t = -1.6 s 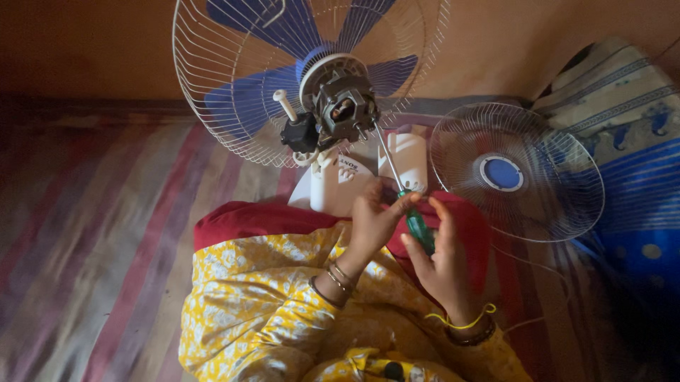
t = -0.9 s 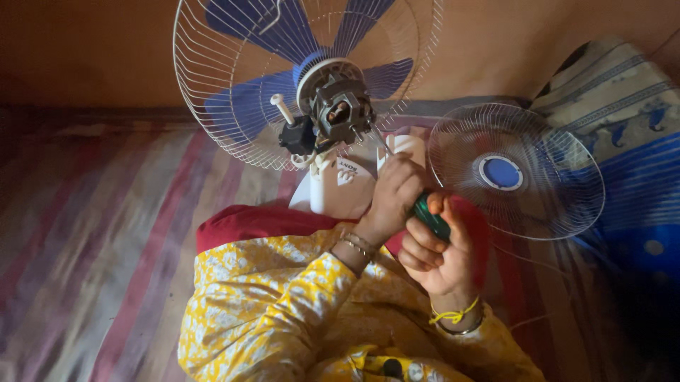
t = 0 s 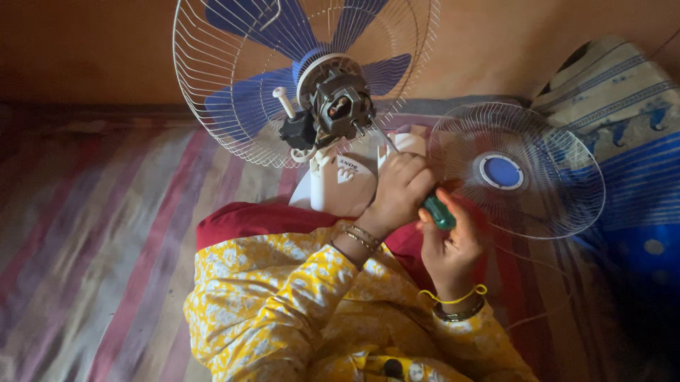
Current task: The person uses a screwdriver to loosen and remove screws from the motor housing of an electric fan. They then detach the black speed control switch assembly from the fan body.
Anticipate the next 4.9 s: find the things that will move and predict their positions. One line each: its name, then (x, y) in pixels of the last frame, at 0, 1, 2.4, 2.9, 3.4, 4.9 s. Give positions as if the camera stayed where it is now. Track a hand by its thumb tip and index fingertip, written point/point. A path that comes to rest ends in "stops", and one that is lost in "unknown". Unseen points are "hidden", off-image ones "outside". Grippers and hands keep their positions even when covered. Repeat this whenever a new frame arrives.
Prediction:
left hand: (442, 192)/(435, 179) (453, 185)/(440, 181) (448, 185)/(426, 187) (434, 205)/(435, 195) (431, 188)/(426, 169) (435, 206)/(434, 189)
right hand: (424, 211)/(440, 192) (425, 216)/(440, 200) (419, 223)/(433, 205) (426, 219)/(445, 198) (423, 211)/(441, 194) (437, 226)/(445, 197)

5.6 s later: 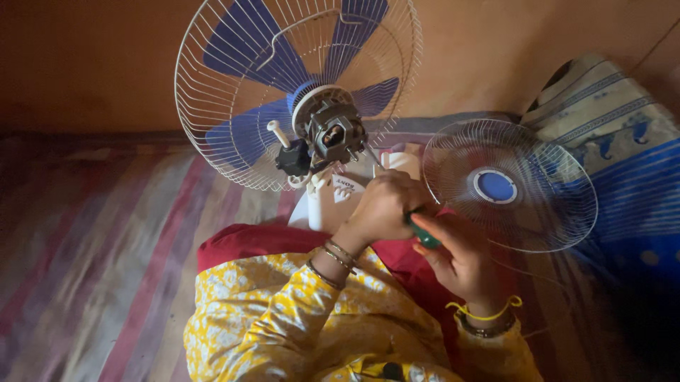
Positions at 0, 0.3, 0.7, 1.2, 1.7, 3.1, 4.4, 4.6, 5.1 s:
green-handled screwdriver: (408, 207) (403, 198) (402, 190) (397, 193) (415, 185) (384, 213) (378, 200) (376, 206) (396, 209)
black switch assembly with white knob: (293, 157) (293, 157) (293, 157) (293, 157) (293, 157) (343, 187) (351, 184) (348, 186) (366, 185)
left hand: (427, 221)/(427, 209) (428, 204)/(418, 195) (421, 209)/(426, 189) (414, 208)/(417, 191) (382, 213)/(383, 189) (329, 205)/(321, 187) (339, 206)/(328, 180) (326, 186)/(306, 164) (328, 190)/(322, 161)
right hand: (411, 244)/(414, 218) (408, 234)/(422, 207) (404, 213)/(421, 198) (398, 218)/(411, 195) (422, 196)/(441, 192) (354, 209)/(362, 189) (350, 208)/(372, 178) (349, 212)/(368, 179) (366, 214)/(386, 185)

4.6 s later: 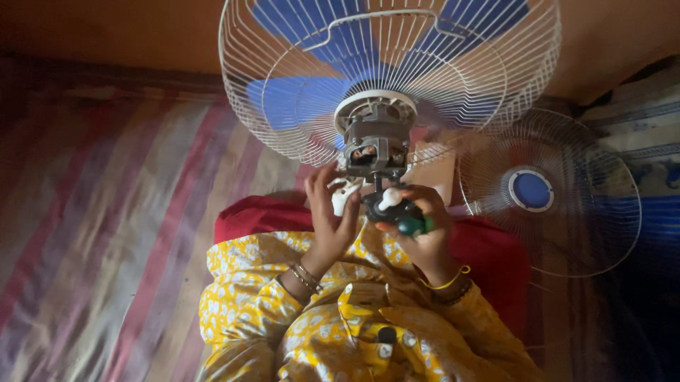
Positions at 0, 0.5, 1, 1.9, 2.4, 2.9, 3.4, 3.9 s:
green-handled screwdriver: (410, 224) (429, 224) (417, 237) (441, 231) (448, 223) (448, 220) (445, 227) (414, 242)
black switch assembly with white knob: (385, 206) (403, 199) (395, 205) (408, 206) (415, 198) (412, 197) (409, 203) (371, 218)
left hand: (357, 192)/(338, 163) (358, 194)/(357, 164) (350, 189)/(356, 165) (349, 188)/(331, 149) (357, 194)/(341, 152) (371, 203)/(354, 162) (347, 172)/(333, 138) (322, 137)/(329, 116)
right hand: (378, 223)/(407, 193) (395, 222)/(423, 196) (383, 220)/(415, 204) (399, 224)/(431, 212) (410, 214)/(440, 196) (411, 212)/(436, 198) (407, 218)/(436, 210) (380, 232)/(396, 216)

